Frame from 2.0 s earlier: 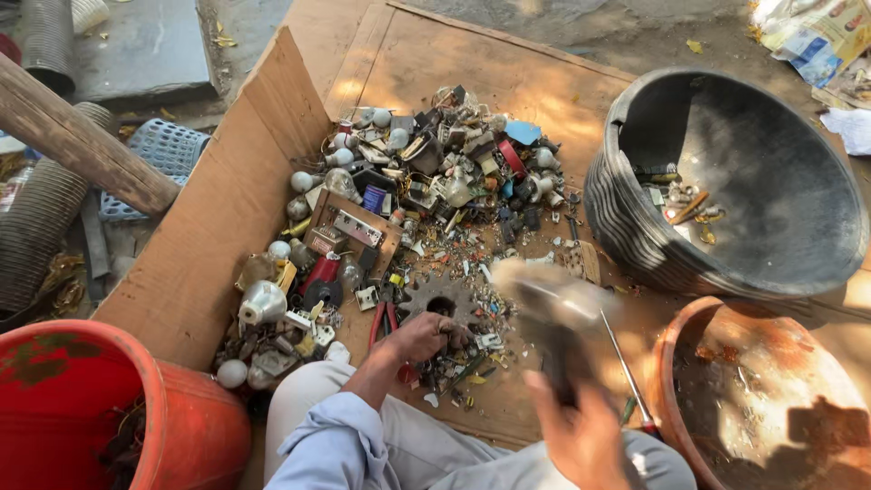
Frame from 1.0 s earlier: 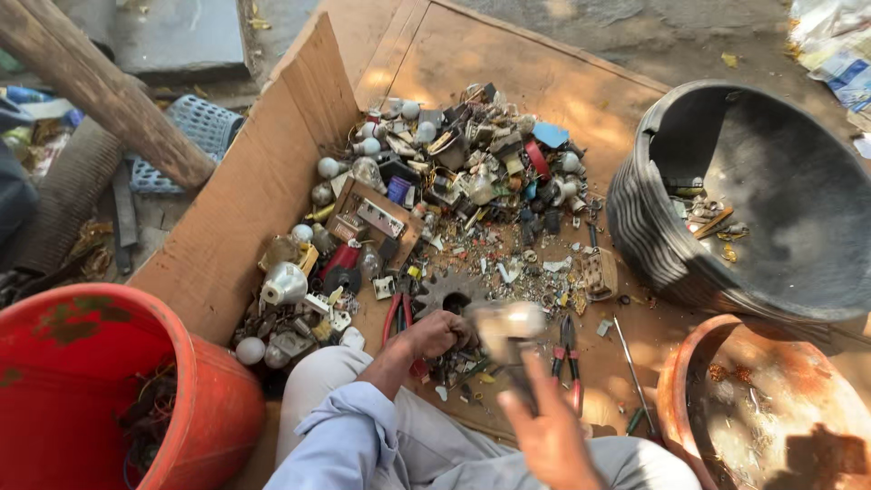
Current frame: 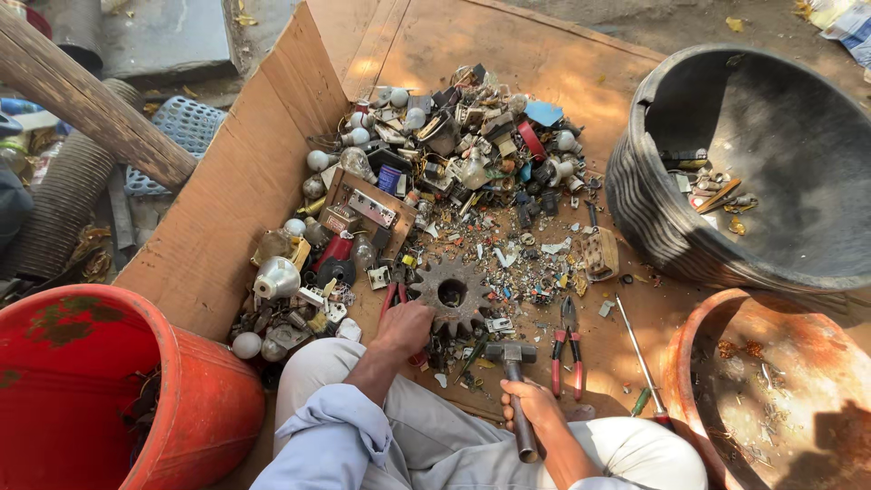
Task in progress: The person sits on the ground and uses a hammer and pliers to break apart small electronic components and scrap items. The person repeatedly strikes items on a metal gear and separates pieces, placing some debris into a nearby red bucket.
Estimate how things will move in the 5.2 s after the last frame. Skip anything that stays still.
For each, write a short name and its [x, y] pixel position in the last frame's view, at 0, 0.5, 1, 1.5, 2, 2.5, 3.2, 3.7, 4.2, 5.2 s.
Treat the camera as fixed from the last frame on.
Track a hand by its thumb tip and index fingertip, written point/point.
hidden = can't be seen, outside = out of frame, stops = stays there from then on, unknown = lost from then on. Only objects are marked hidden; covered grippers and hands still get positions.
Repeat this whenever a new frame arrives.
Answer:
hammer with dark metal handle: [516, 384] [513, 384] [513, 380] [512, 381] [513, 382] [513, 383] [510, 383] [509, 383] [511, 382] [480, 318]
left hand: [420, 326]/[428, 322] [420, 307]/[437, 299] [415, 319]/[425, 313] [425, 313]/[431, 307] [432, 311]/[427, 314] [432, 308]/[425, 307] [454, 276]/[462, 284] [461, 288]/[473, 286] [461, 291]/[472, 292] [463, 304]/[465, 301]
right hand: [503, 382]/[507, 386] [500, 383]/[504, 387] [500, 381]/[504, 384] [499, 381]/[503, 385] [499, 381]/[503, 385] [501, 381]/[502, 383] [497, 381]/[499, 385] [497, 381]/[498, 385] [499, 382]/[498, 384] [479, 352]/[490, 321]

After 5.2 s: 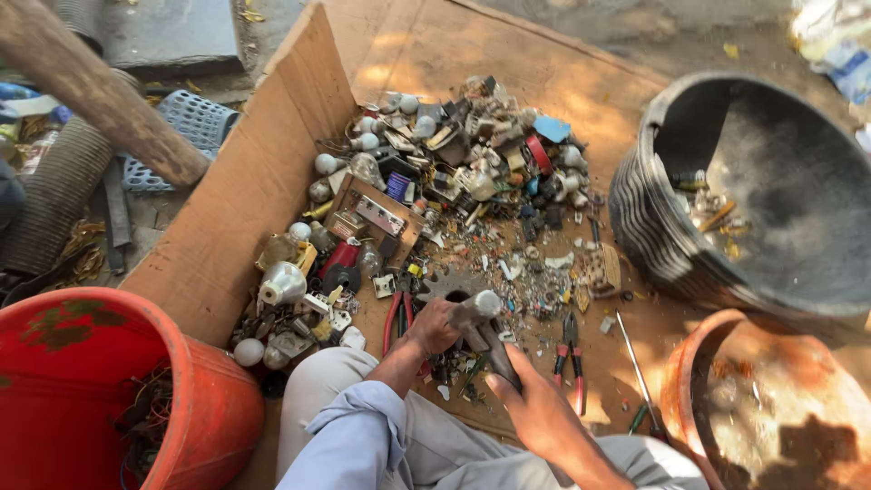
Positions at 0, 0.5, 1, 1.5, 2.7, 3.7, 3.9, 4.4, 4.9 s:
hammer with dark metal handle: [493, 340] [497, 339] [499, 347] [499, 345] [511, 353] [502, 353] [535, 356] [510, 349] [524, 379]
left hand: [471, 322]/[472, 319] [470, 323]/[471, 318] [471, 323]/[471, 318] [469, 333]/[470, 331] [466, 327]/[466, 323] [467, 326]/[466, 323] [464, 324]/[464, 324] [459, 321]/[460, 321] [430, 284]/[444, 285]
right hand: [492, 376]/[502, 343] [500, 381]/[505, 347] [497, 382]/[513, 349] [500, 360]/[514, 336] [506, 382]/[526, 345] [504, 391]/[519, 357] [514, 390]/[537, 357] [511, 392]/[529, 358] [520, 384]/[515, 386]

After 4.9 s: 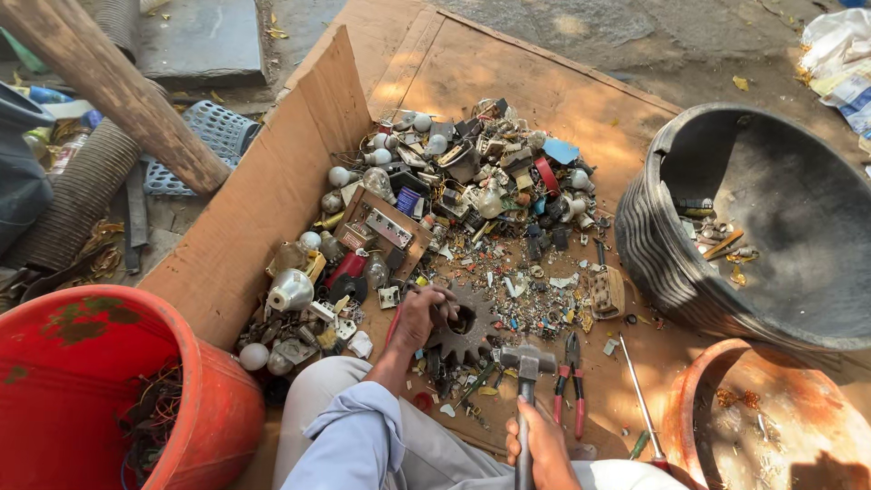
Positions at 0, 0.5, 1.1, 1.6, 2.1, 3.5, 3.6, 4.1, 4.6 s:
hammer with dark metal handle: [527, 395] [515, 409] [513, 431] [513, 431] [513, 431] [501, 370] [496, 368] [486, 375] [494, 377]
thin metal rod: [444, 295] [452, 314] [463, 338] hidden hidden hidden hidden hidden hidden
small dark electrical component: hidden hidden [482, 375] [479, 359] [456, 337] [456, 321] [455, 319] [454, 328] [457, 327]
left hand: [436, 296]/[450, 298] [432, 330]/[439, 314] [483, 368]/[487, 363] [479, 361]/[483, 352] [453, 351]/[454, 336] [446, 339]/[447, 339] [449, 342]/[446, 339] [448, 341]/[446, 332] [447, 344]/[456, 324]
right hand: [522, 400]/[517, 402] [501, 410]/[508, 406] [496, 391]/[499, 374] [487, 364]/[480, 362] [493, 368]/[493, 363] [492, 402]/[509, 377] [488, 395]/[501, 373] [483, 399]/[493, 385] [485, 404]/[498, 380]

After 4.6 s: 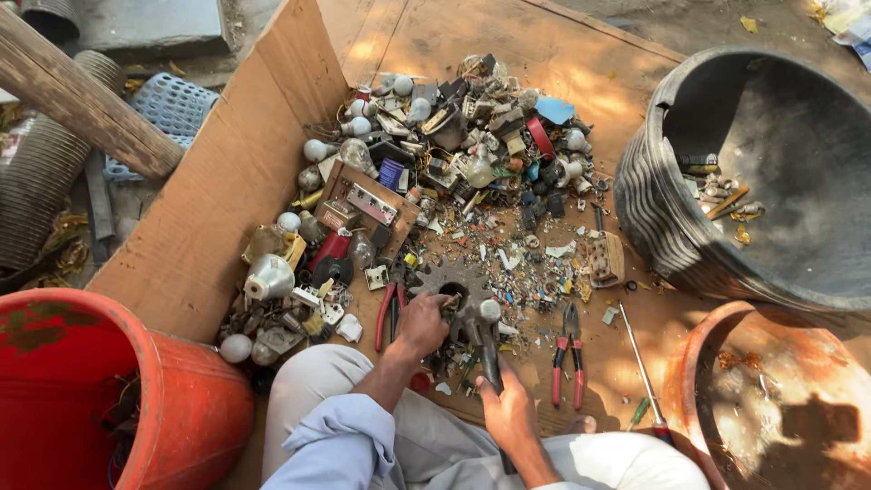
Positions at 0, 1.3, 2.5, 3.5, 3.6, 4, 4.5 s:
hammer with dark metal handle: [489, 351] [487, 353] [497, 369] stops
left hand: [439, 320]/[447, 299] [445, 316]/[444, 309] [407, 327]/[395, 319] [403, 316]/[395, 307] [403, 310]/[395, 305] [424, 296]/[423, 291] [474, 324]/[459, 308]
right hand: [481, 380]/[493, 354] [478, 377]/[488, 353] [484, 374]/[483, 378] [480, 374]/[478, 376] stops

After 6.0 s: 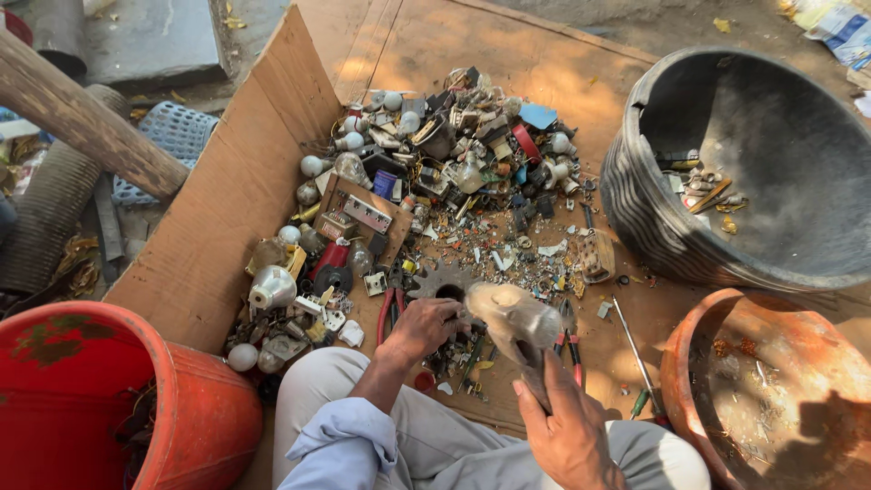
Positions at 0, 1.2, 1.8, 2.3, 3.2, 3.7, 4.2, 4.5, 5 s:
hammer with dark metal handle: [527, 354] [512, 363] [496, 372] [496, 372] [496, 372] [496, 372] [496, 372] [496, 372] [499, 382]
thin metal rod: hidden [412, 282] [419, 279] [411, 268] [451, 298] [456, 299] hidden hidden hidden
small dark electrical component: hidden hidden [436, 347] [450, 320] [458, 318] [461, 319] [462, 317] [462, 318] [470, 322]
left hand: [467, 325]/[464, 311] [398, 259]/[412, 271] [403, 251]/[417, 261] [425, 267]/[427, 269] [463, 305]/[464, 295] [465, 306]/[468, 294] [472, 314]/[474, 301] [469, 315]/[470, 304] [476, 317]/[474, 308]
right hand: [517, 387]/[541, 347] [473, 381]/[476, 361] [435, 351]/[438, 345] [446, 324]/[449, 311] [443, 320]/[449, 312] [444, 325]/[451, 312] [450, 324]/[451, 315] [450, 321]/[451, 315] [500, 372]/[511, 371]

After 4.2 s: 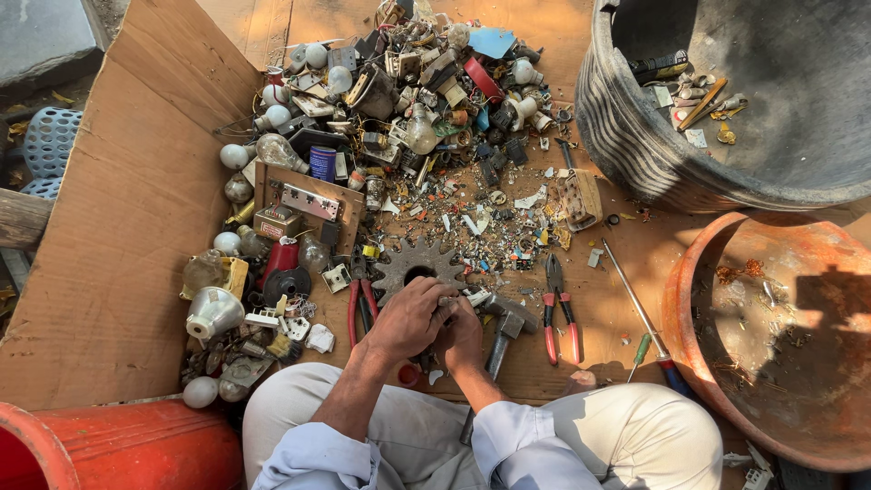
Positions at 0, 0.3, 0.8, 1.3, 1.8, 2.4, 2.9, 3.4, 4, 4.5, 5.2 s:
hammer with dark metal handle: [497, 354] [497, 354] [500, 361] [546, 354] [512, 348] [505, 372] [478, 363] stops
thin metal rod: hidden hidden hidden hidden hidden hidden hidden [313, 242] [399, 279] [454, 302] [452, 301]
small dark electrical component: [446, 308] [447, 309] [455, 314] [455, 307] hidden hidden hidden hidden [475, 321] [489, 318] [482, 317]
left hand: [454, 308]/[454, 291] [452, 308]/[452, 293] [461, 308]/[457, 297] [460, 311]/[457, 297] [442, 312]/[454, 296] [353, 259]/[372, 272] [337, 250]/[363, 253] [319, 235]/[345, 234] [417, 265]/[420, 274] [478, 312]/[484, 303] [474, 316]/[481, 304]
right hand: [436, 314]/[435, 304] [435, 311]/[436, 303] [501, 349]/[513, 343] [529, 384]/[550, 342] [515, 373]/[533, 321] [503, 365]/[507, 375] [397, 336]/[398, 309] [342, 302]/[340, 288] [480, 324]/[482, 310] [494, 332]/[502, 309] [489, 326]/[497, 310]

